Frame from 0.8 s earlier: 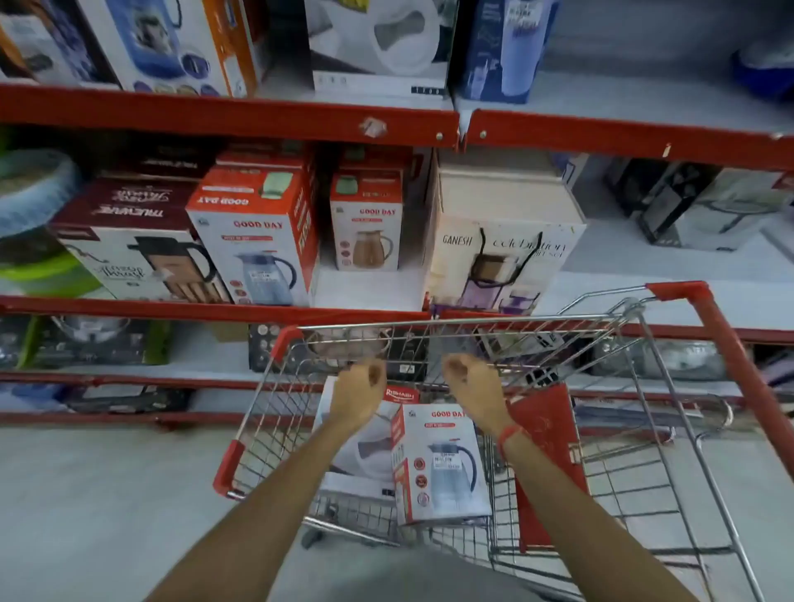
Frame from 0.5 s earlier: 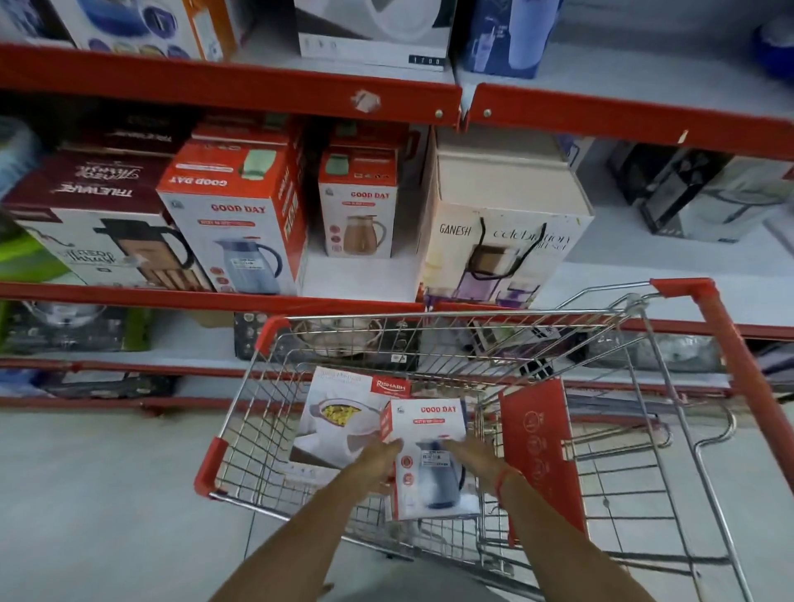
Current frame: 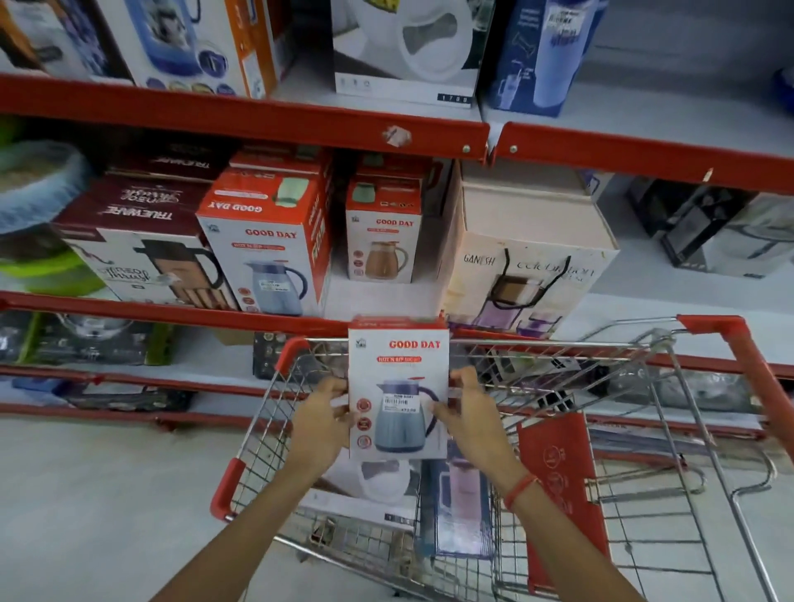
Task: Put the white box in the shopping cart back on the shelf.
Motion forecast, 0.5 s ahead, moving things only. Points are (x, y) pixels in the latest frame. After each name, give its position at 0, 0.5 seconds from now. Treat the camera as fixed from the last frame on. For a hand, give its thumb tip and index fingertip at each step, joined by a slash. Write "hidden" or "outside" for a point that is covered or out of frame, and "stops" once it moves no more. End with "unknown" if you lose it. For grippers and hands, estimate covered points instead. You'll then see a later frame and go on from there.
white and orange Good Day jug box: (398, 390) (384, 253)
left hand: (358, 414)/(350, 393) (342, 294)/(336, 281)
right hand: (432, 400)/(446, 380) (408, 295)/(428, 286)

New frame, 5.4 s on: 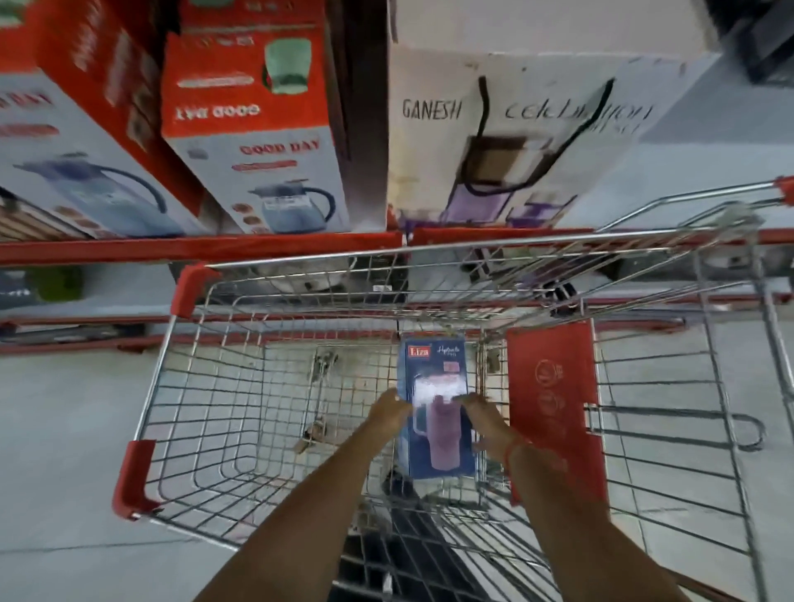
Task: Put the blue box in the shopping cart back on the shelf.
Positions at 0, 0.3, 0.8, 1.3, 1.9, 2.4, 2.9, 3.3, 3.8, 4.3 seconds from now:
blue Liza tumbler box: (435, 407) (420, 404) (368, 358) hidden hidden hidden hidden hidden hidden hidden
left hand: (405, 410)/(399, 396) (402, 410)/(402, 392) (319, 412)/(310, 375) unknown
right hand: (452, 405)/(450, 409) (436, 402)/(447, 396) (398, 393)/(414, 375) unknown

